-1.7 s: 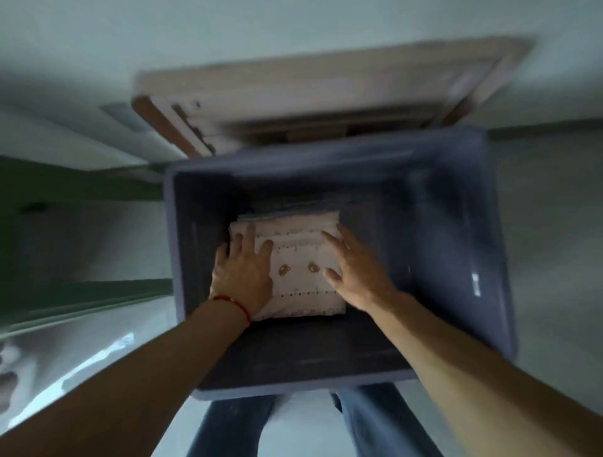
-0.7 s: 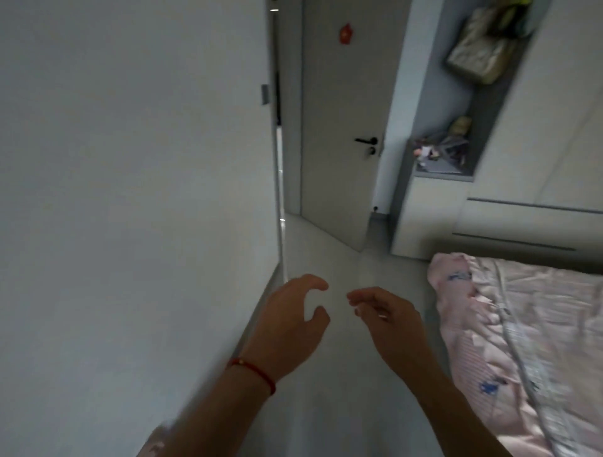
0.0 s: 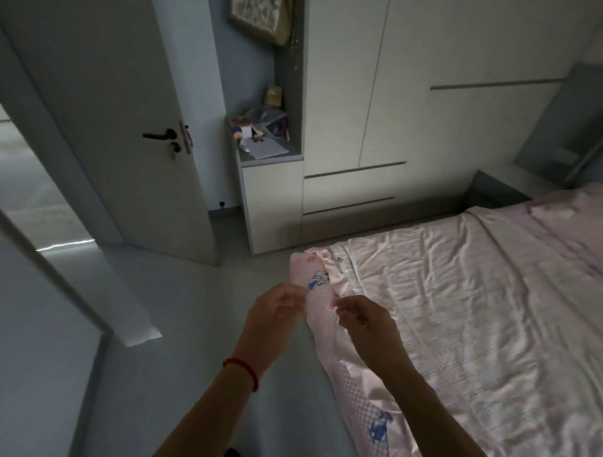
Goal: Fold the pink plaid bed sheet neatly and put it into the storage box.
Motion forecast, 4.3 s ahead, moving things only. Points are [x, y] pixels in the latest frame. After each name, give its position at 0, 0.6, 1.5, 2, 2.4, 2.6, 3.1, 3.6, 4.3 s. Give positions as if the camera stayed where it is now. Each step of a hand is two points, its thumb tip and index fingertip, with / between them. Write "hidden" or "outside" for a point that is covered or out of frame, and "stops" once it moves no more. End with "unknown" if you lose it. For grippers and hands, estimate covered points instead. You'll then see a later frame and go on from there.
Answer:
left hand: [305, 306]/[310, 299] [330, 180]/[337, 173] [380, 136]/[388, 135] [427, 161]/[432, 161] [463, 163]/[467, 165] [475, 163]/[485, 170] [444, 175]/[447, 183] [387, 199]/[386, 210] [373, 215]/[375, 224]
right hand: [343, 313]/[336, 305] [340, 196]/[338, 192] [383, 146]/[386, 145] [429, 167]/[431, 169] [451, 171]/[453, 173] [457, 181]/[459, 184] [415, 186]/[419, 186] [358, 223]/[355, 230] [336, 241]/[330, 241]

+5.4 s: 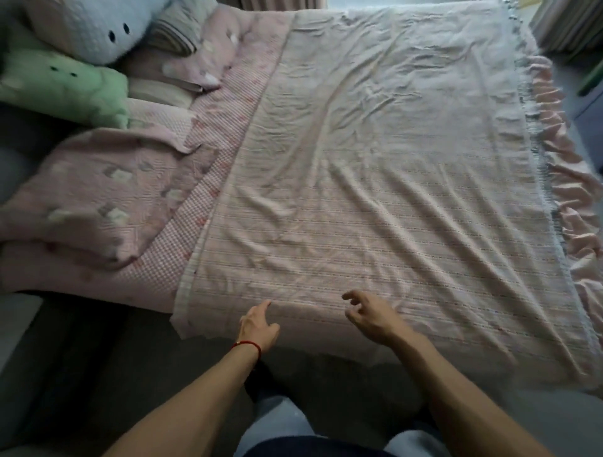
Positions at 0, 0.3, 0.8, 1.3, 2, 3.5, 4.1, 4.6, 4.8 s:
pink plaid bed sheet: [391, 165] [391, 165] [391, 165] [313, 171] [469, 178] [374, 149] stops
left hand: [274, 325]/[269, 301] [203, 308]/[200, 292] [201, 290]/[196, 291] [235, 290]/[225, 295] [473, 326]/[469, 323] outside outside outside [591, 37]/[577, 43]
right hand: [346, 311]/[344, 298] [234, 299]/[238, 290] [222, 302]/[226, 298] [218, 309]/[229, 302] [495, 355]/[497, 353] outside outside outside outside

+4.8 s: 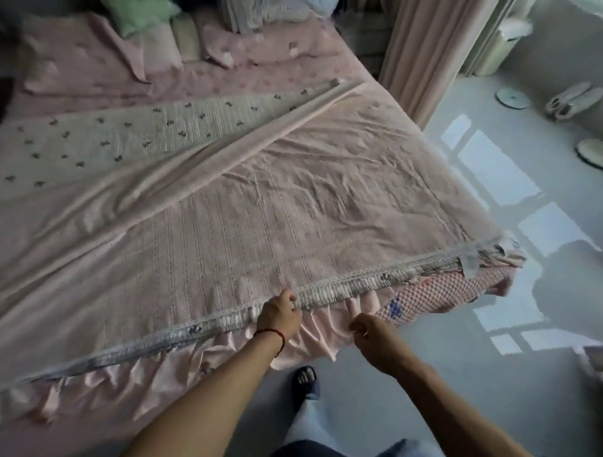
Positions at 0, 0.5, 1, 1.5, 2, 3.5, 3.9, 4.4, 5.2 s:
pink plaid bed sheet: [236, 217] [236, 217] [256, 236] [302, 214] [322, 196] [322, 196] [322, 196] [322, 196] [343, 115]
left hand: [297, 307]/[297, 298] [301, 298]/[294, 279] [305, 296]/[308, 292] [378, 263]/[382, 258] [437, 242]/[444, 219] [514, 102]/[521, 111] [478, 68]/[482, 70] [417, 49]/[398, 43] [384, 57]/[368, 61]
right hand: [360, 335]/[349, 332] [355, 294]/[340, 274] [359, 290]/[352, 282] [439, 257]/[429, 247] [464, 234]/[483, 216] [550, 96]/[536, 100] [507, 66]/[497, 72] [403, 67]/[401, 73] [365, 77]/[363, 79]

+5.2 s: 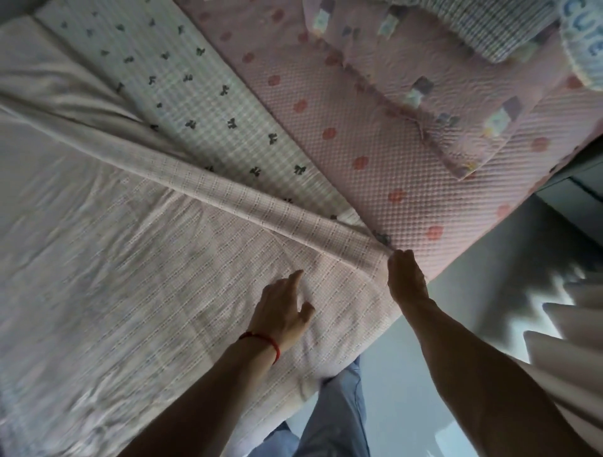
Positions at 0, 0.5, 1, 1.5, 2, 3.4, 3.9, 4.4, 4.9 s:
pink plaid bed sheet: [151, 264] [163, 264] [109, 310] [10, 400] outside [94, 414] [97, 403] [84, 370] [54, 368]
left hand: [309, 300]/[300, 265] [307, 316]/[305, 284] [271, 372]/[279, 357] outside outside outside outside [51, 405]/[65, 403] [39, 417]/[41, 417]
right hand: [392, 260]/[393, 259] [386, 274]/[393, 274] [317, 407]/[322, 395] outside outside outside outside outside outside

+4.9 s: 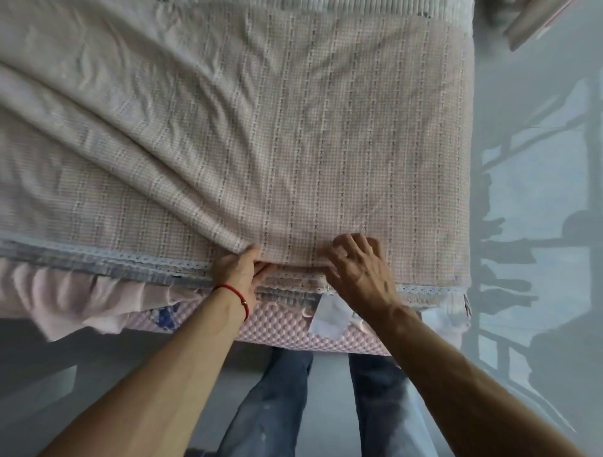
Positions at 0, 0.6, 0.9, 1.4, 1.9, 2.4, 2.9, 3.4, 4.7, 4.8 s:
pink plaid bed sheet: [236, 146] [219, 150] [217, 156] [255, 155] [282, 156] [302, 157] [342, 159] [366, 162] [237, 147] [232, 150]
left hand: [260, 245]/[263, 245] [244, 257]/[251, 258] [238, 263]/[246, 263] [252, 250]/[254, 260] [290, 267]/[289, 266] [392, 296]/[378, 282] [424, 272]/[439, 264] [418, 296]/[443, 294] [247, 264]/[265, 249] [250, 264]/[258, 257]
right hand: [329, 268]/[325, 252] [331, 269]/[325, 270] [326, 281]/[321, 281] [448, 285]/[445, 265] [468, 309]/[468, 299] [454, 292]/[449, 295] [483, 261]/[457, 263] [548, 278]/[540, 274] [337, 277]/[338, 279] [338, 284]/[339, 285]

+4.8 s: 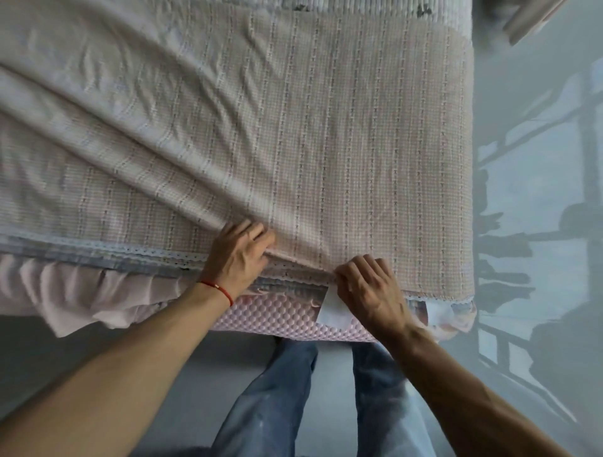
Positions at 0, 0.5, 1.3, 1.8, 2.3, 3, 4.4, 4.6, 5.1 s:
pink plaid bed sheet: [236, 141] [211, 147] [153, 129] [153, 118] [111, 119] [84, 129] outside outside outside
left hand: [255, 255]/[263, 247] [246, 280]/[256, 278] [147, 213]/[173, 189] [137, 208]/[173, 186] [79, 181]/[78, 181] [13, 186]/[8, 188] outside outside outside
right hand: [343, 272]/[344, 274] [278, 244]/[276, 233] [234, 212]/[226, 179] [237, 218]/[232, 184] [181, 204]/[189, 187] [130, 225]/[132, 236] [32, 222]/[47, 231] [32, 224]/[45, 232] outside

